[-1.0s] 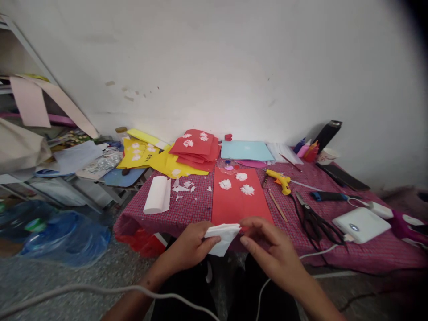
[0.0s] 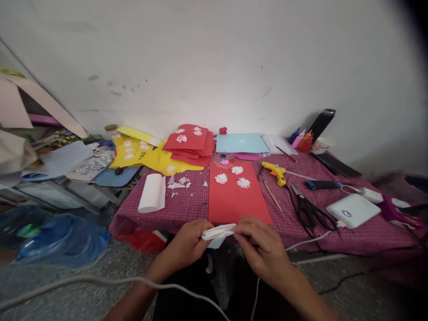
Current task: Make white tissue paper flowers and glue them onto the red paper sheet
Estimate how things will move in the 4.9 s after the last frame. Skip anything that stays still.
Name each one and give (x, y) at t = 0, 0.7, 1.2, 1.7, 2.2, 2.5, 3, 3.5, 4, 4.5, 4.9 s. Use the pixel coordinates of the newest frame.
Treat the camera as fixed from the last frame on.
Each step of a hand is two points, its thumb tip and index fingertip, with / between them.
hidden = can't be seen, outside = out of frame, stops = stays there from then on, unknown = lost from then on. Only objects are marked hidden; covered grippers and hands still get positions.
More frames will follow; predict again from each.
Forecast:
folded white tissue paper: (219, 235) (218, 240) (219, 247) (220, 245) (221, 243) (220, 243) (214, 240) (220, 242) (219, 249) (232, 267) (229, 251)
left hand: (212, 235)/(215, 239) (217, 240)/(226, 232) (218, 245)/(226, 238) (218, 244)/(222, 243) (218, 242)/(224, 239) (218, 242)/(224, 236) (214, 242)/(221, 239) (211, 243)/(214, 245) (211, 248)/(219, 245) (215, 255)/(232, 256) (208, 242)/(215, 230)
right hand: (240, 236)/(234, 234) (245, 240)/(235, 238) (243, 240)/(234, 235) (240, 240)/(238, 239) (239, 243)/(239, 235) (238, 246)/(235, 244) (239, 255)/(232, 250) (242, 250)/(238, 238) (239, 253)/(239, 237) (240, 242)/(226, 249) (233, 244)/(226, 240)

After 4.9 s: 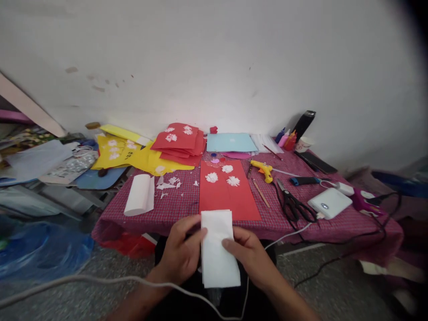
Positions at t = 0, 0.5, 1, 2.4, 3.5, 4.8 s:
folded white tissue paper: (219, 248) (217, 232) (218, 227) (182, 197) (188, 200) (187, 200)
black-handled scissors: (290, 202) (290, 202) (287, 197) (215, 239) (207, 239) (206, 237)
left hand: (199, 241)/(205, 228) (213, 231)/(215, 226) (214, 226)/(217, 220) (179, 195)/(180, 192) (188, 197)/(192, 196) (185, 197)/(186, 193)
right hand: (223, 241)/(216, 238) (236, 221)/(232, 222) (289, 206)/(295, 203) (236, 277)/(205, 241) (219, 256)/(202, 238) (219, 251)/(202, 241)

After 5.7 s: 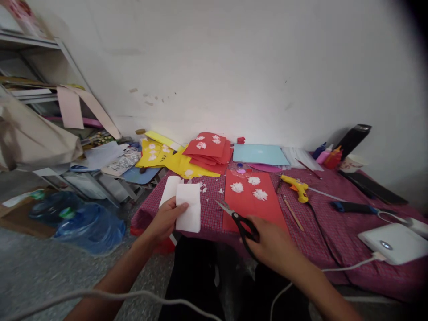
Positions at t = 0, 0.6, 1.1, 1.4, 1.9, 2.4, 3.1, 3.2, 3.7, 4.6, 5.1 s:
folded white tissue paper: (189, 207) (199, 215) (224, 222) (225, 231) (222, 234) (221, 235) (220, 224) (219, 224) (218, 225) (212, 223) (197, 220)
black-handled scissors: (241, 223) (225, 214) (228, 209) (228, 209) (228, 209) (228, 209) (228, 209) (228, 209) (228, 209) (226, 212) (224, 211)
left hand: (190, 205)/(192, 197) (198, 211)/(201, 206) (221, 218)/(224, 213) (221, 220)/(223, 214) (218, 220)/(218, 221) (215, 224)/(215, 226) (220, 226)/(223, 223) (218, 225)/(222, 223) (217, 225)/(222, 223) (210, 225)/(211, 223) (197, 222)/(197, 219)
right hand: (246, 237)/(244, 225) (229, 215)/(230, 212) (230, 219)/(229, 220) (234, 223)/(233, 218) (234, 226)/(233, 228) (235, 229)/(230, 233) (238, 230)/(228, 227) (237, 230)/(227, 228) (235, 230)/(226, 229) (240, 218)/(235, 213) (233, 221)/(232, 216)

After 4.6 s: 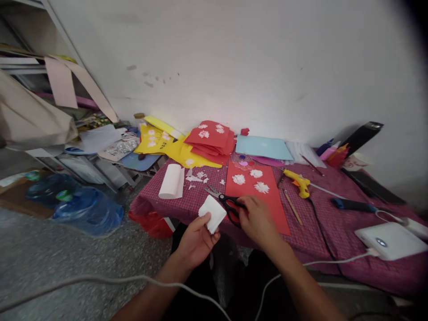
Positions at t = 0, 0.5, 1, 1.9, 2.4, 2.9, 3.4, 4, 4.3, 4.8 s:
folded white tissue paper: (213, 213) (199, 209) (196, 200) (206, 196) (209, 200) (210, 208) (209, 207) (210, 209) stops
black-handled scissors: (227, 202) (225, 202) (248, 204) (236, 241) (237, 238) (236, 238) (232, 236) stops
left hand: (211, 214)/(212, 213) (198, 211)/(198, 209) (195, 201)/(195, 198) (206, 196)/(209, 199) (209, 202)/(210, 201) (211, 209)/(212, 207) (208, 208)/(211, 206) (209, 211)/(213, 208) stops
right hand: (242, 209)/(237, 204) (234, 212)/(233, 207) (245, 220)/(240, 211) (250, 264)/(233, 243) (249, 255)/(231, 241) (251, 256)/(228, 241) (245, 256)/(226, 242) (247, 255)/(225, 241) (242, 251)/(224, 239) (245, 253)/(225, 241)

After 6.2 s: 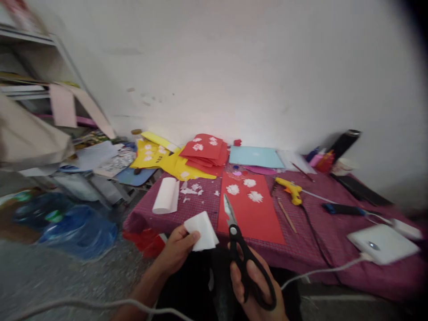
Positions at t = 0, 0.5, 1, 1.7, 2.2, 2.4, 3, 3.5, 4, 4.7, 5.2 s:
folded white tissue paper: (202, 231) (210, 191) (215, 189) (222, 201) (222, 202) (224, 202) (224, 204) (223, 203) (224, 205) (226, 204) (225, 200)
black-handled scissors: (236, 241) (324, 218) (317, 217) (318, 222) stops
left hand: (200, 232)/(204, 226) (210, 193)/(212, 187) (214, 191)/(217, 185) (220, 203)/(224, 201) (221, 203)/(224, 202) (221, 203)/(224, 203) (221, 203)/(224, 203) (221, 204)/(224, 204) (221, 205)/(224, 205) (220, 203)/(221, 202) (219, 201)/(219, 202)
right hand: (245, 259)/(233, 246) (318, 230)/(316, 219) (327, 226)/(324, 226) (234, 203)/(234, 202) (234, 204)/(232, 204) (230, 203)/(234, 194) (236, 203)/(231, 199) (227, 205)/(229, 196) (229, 202)/(229, 203) (229, 206)/(227, 206) (238, 203)/(234, 204)

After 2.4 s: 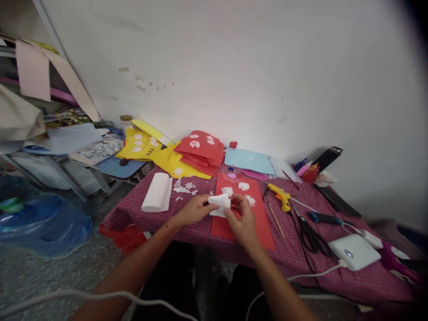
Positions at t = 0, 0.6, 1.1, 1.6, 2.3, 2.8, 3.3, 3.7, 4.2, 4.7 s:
right hand: (227, 208)/(231, 198) (233, 207)/(228, 202) (224, 208)/(226, 200) (226, 206)/(225, 207) (225, 210)/(222, 209) (235, 207)/(231, 208) (236, 206)/(234, 198) (232, 207)/(230, 200) (234, 208)/(230, 202) (233, 212)/(228, 209)

